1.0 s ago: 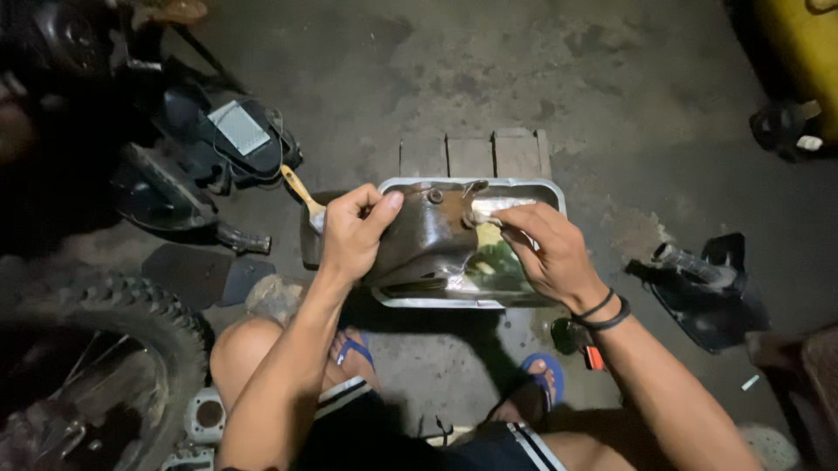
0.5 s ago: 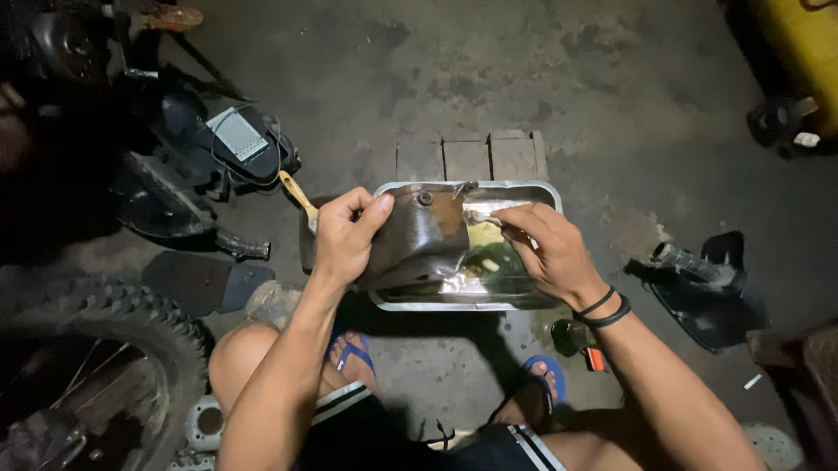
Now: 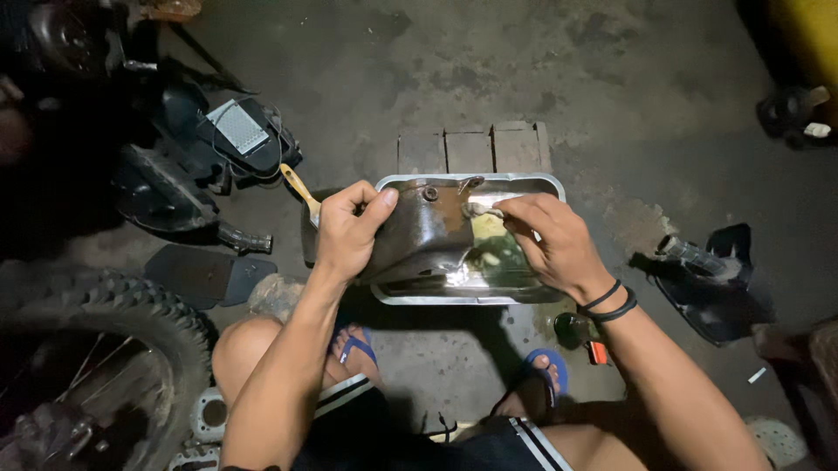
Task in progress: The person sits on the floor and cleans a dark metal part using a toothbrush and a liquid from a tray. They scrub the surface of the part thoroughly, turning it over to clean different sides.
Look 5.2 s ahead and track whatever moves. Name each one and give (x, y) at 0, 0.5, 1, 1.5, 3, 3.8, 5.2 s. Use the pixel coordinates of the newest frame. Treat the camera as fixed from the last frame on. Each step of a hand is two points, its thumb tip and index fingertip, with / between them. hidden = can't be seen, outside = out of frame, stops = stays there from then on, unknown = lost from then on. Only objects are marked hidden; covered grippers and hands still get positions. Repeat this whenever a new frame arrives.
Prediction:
toothbrush: (495, 212) (491, 218) (497, 214) (509, 211) (500, 216) (479, 253) (487, 219)
left hand: (392, 191)/(381, 219) (395, 194)/(381, 222) (413, 206)/(393, 224) (416, 204)/(394, 222) (417, 194)/(393, 221) (393, 183)/(374, 213) (409, 185)/(379, 219)
right hand: (506, 221)/(496, 210) (505, 226)/(493, 216) (521, 221)/(504, 210) (533, 216)/(523, 207) (524, 224)/(512, 212) (510, 256)/(498, 253) (520, 226)/(503, 215)

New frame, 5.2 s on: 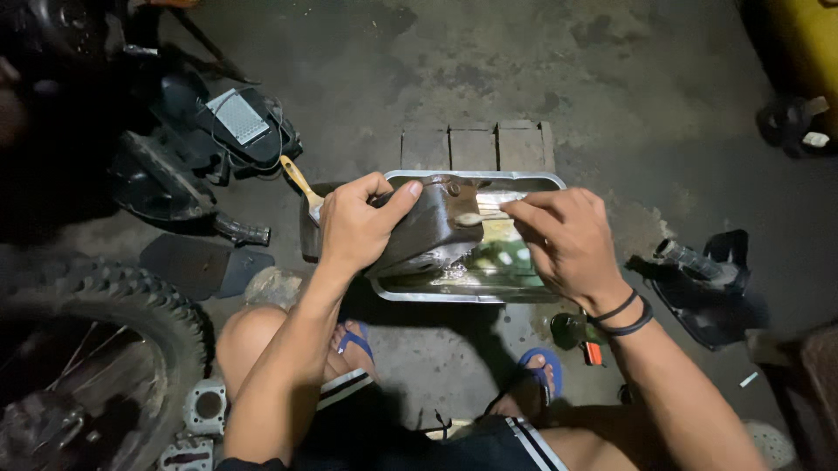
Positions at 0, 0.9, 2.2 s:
toothbrush: (491, 217) (508, 213) (502, 213)
right hand: (524, 225)/(507, 213) (537, 218)/(525, 209) (529, 216)/(519, 209)

